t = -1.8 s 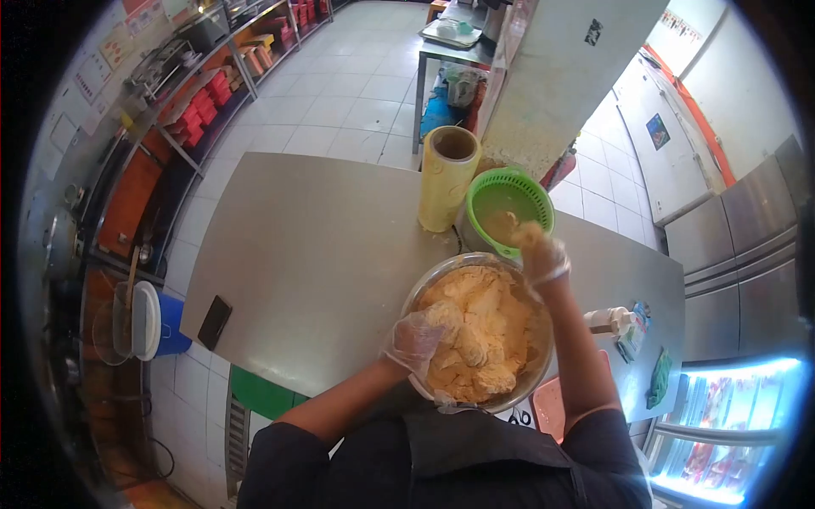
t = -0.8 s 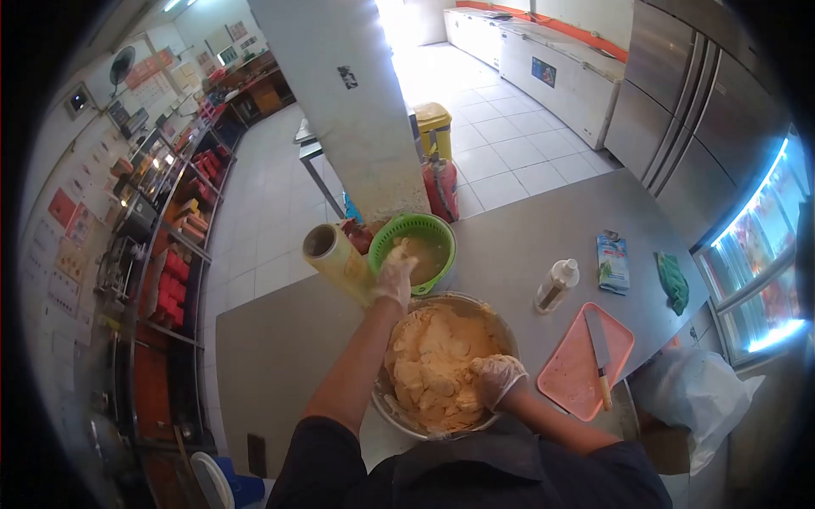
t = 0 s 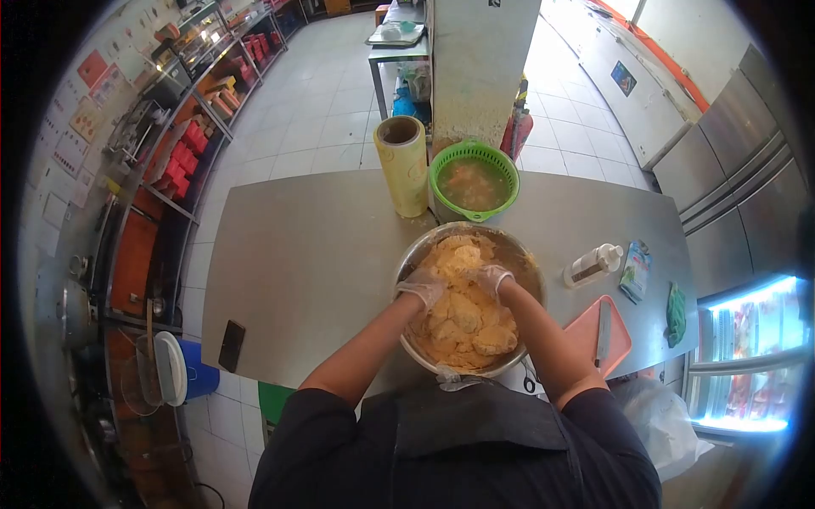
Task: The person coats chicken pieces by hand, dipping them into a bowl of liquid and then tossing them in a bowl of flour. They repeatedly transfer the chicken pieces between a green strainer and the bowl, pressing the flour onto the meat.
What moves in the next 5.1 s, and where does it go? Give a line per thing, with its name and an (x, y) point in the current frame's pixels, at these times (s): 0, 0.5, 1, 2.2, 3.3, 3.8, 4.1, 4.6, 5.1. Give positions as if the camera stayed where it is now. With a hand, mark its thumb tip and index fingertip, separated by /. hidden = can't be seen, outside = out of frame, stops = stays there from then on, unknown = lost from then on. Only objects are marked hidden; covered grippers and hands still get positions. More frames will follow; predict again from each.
flour-coated chicken piece: hidden hidden hidden (497, 283) (492, 275) (486, 206) (471, 193) (485, 189) (485, 189)
flour-coated chicken piece: hidden hidden (427, 283) (421, 270) (462, 271) (445, 284) (441, 280) (449, 217) (472, 160)
left hand: (446, 281)/(439, 277) (457, 277)/(450, 274) (427, 285)/(415, 271) (439, 282)/(426, 262) (468, 285)/(468, 280) (442, 301)/(447, 295) (454, 289)/(453, 281) (450, 227)/(442, 223) (471, 161)/(474, 160)
right hand: (481, 283)/(481, 279) (468, 274)/(472, 270) (489, 298)/(491, 287) (489, 289)/(493, 276) (478, 285)/(481, 273) (486, 215)/(480, 210) (481, 196)/(477, 193) (493, 269)/(490, 252) (504, 326)/(503, 316)

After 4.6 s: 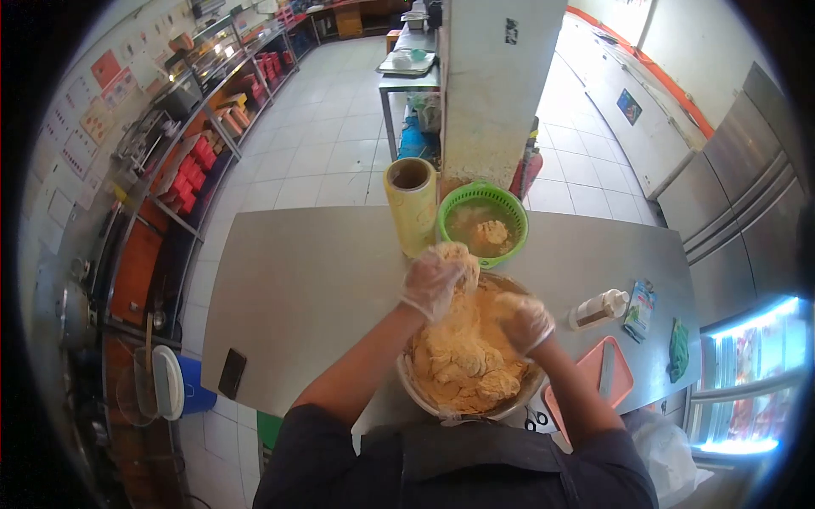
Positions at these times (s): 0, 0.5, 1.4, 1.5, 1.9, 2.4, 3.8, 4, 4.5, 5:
flour-coated chicken piece: (457, 262) (482, 202) (484, 217) (484, 217) hidden hidden hidden hidden hidden hidden
flour-coated chicken piece: hidden hidden hidden hidden hidden hidden (501, 320) (491, 342) (506, 334) (500, 320)
flour-coated chicken piece: hidden hidden hidden hidden (477, 312) (480, 328) (444, 304) (436, 319) (433, 327) (445, 304)
left hand: (458, 273)/(450, 268) (480, 203)/(483, 202) (451, 307)/(435, 309) (453, 304)/(439, 306) (472, 327)/(457, 323) (479, 341)/(474, 309) (449, 307)/(441, 300) (440, 331)/(433, 311) (439, 336)/(433, 321) (449, 320)/(447, 302)
right hand: (499, 319)/(497, 302) (508, 373)/(508, 364) (484, 330)/(479, 317) (480, 330)/(476, 317) (492, 330)/(495, 308) (480, 345)/(481, 323) (487, 336)/(487, 315) (498, 358)/(490, 336) (498, 346)/(502, 340) (496, 328)/(497, 323)

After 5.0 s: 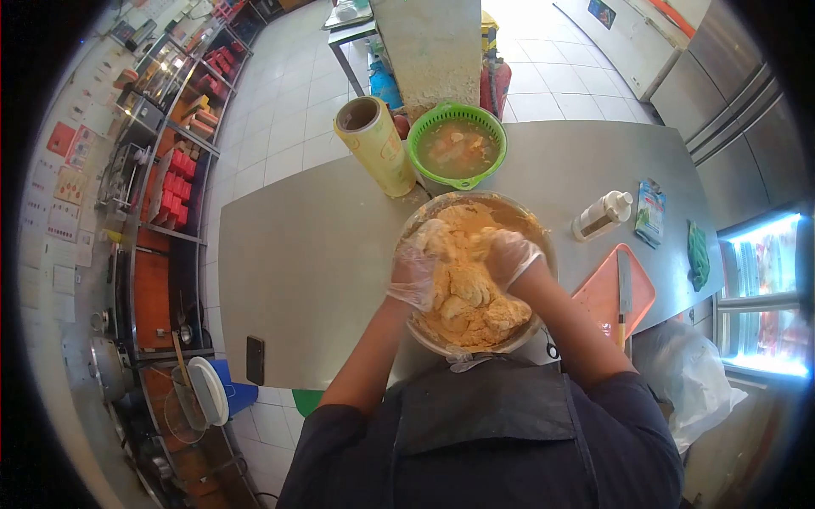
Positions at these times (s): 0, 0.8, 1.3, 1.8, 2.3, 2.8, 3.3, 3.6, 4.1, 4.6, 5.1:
flour-coated chicken piece: (490, 242) (478, 235) (442, 159) (451, 160) hidden hidden hidden hidden hidden hidden hidden
flour-coated chicken piece: (432, 237) (428, 239) (413, 269) (413, 268) (443, 172) (462, 129) (458, 134) stops
left hand: (439, 253)/(433, 234) (443, 250)/(439, 228) (426, 278)/(423, 258) (424, 280)/(417, 259) (458, 179)/(453, 161) (451, 130)/(449, 120) (456, 150)/(455, 142) (453, 149)/(452, 144) (442, 265)/(433, 247) (450, 273)/(434, 253) (459, 282)/(461, 266)
right hand: (488, 252)/(489, 246) (478, 248)/(478, 243) (447, 160)/(443, 158) (468, 162)/(465, 155) (506, 302)/(505, 293) (512, 305)/(514, 295) (512, 304)/(515, 295) (508, 300)/(516, 294) (465, 252)/(476, 247) (464, 260)/(474, 252) (491, 255)/(485, 242)

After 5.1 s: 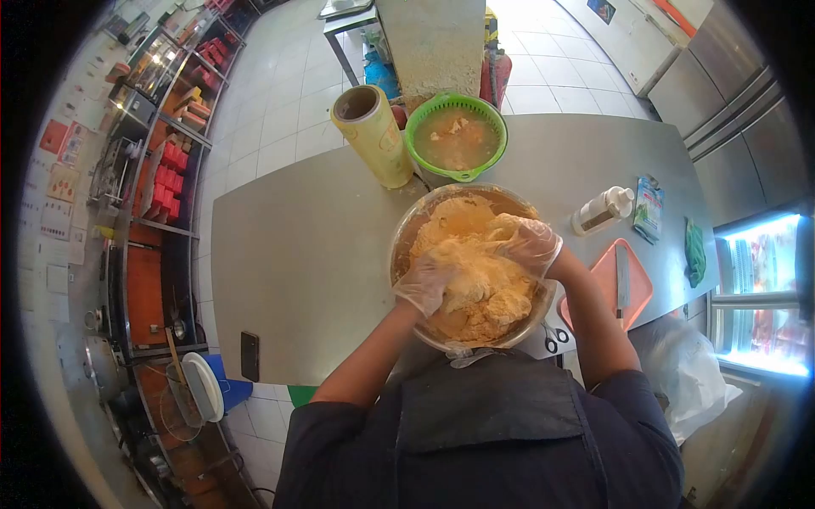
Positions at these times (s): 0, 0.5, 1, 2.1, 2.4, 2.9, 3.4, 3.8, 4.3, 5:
flour-coated chicken piece: hidden hidden (484, 254) (486, 241) (488, 240) (474, 243) (472, 135) (455, 149) hidden hidden
flour-coated chicken piece: hidden (435, 266) (441, 257) (422, 245) (428, 239) (439, 245) (435, 261) (435, 263) (448, 166) (454, 122)
left hand: (459, 276)/(460, 260) (443, 271)/(439, 263) (441, 264)/(442, 255) (429, 255)/(427, 254) (438, 251)/(429, 249) (439, 254)/(431, 251) (435, 272)/(434, 256) (433, 274)/(434, 258) (436, 165)/(437, 163) (446, 131)/(434, 125)
right hand: (493, 250)/(487, 236) (473, 290)/(471, 277) (482, 269)/(476, 251) (485, 253)/(480, 244) (491, 251)/(482, 240) (487, 250)/(479, 243) (479, 142)/(478, 140) (468, 155)/(467, 150) (519, 292)/(516, 276) (523, 289)/(526, 275)

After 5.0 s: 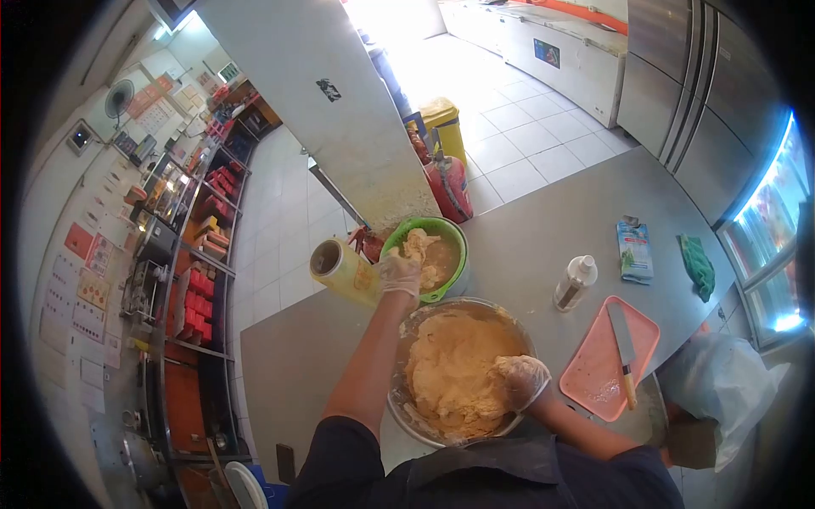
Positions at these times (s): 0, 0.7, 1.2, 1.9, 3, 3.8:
flour-coated chicken piece: (418, 247) (426, 277) stops
left hand: (411, 257)/(401, 253) (407, 262)/(402, 259) (434, 362)/(418, 349) (454, 369)/(448, 368) (439, 397)/(435, 387) (445, 382)/(441, 378)
right hand: (497, 386)/(497, 372) (495, 384)/(498, 378) (477, 368)/(488, 356) (480, 369)/(486, 356) (461, 384)/(467, 370) (471, 407)/(472, 389)

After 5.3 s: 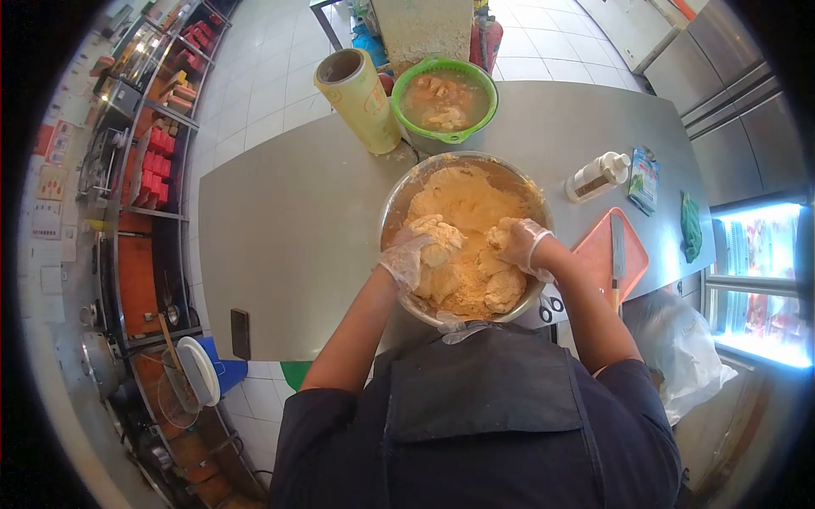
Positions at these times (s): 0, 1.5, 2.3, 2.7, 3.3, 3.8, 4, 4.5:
flour-coated chicken piece: (499, 238) hidden (483, 210) (469, 218) (438, 105) (424, 100) (427, 102) hidden
flour-coated chicken piece: (438, 237) (430, 223) (429, 203) (445, 216) (431, 232) stops
left hand: (434, 236)/(443, 220) (419, 214)/(430, 205) (445, 206)/(437, 194) (457, 218)/(454, 208) (433, 244)/(439, 231) stops
right hand: (500, 241)/(504, 231) (481, 224)/(484, 214) (478, 222)/(485, 216) (470, 232)/(478, 226) (436, 109)/(438, 100) (434, 97)/(425, 86) (437, 102)/(425, 91) (450, 106)/(444, 95)

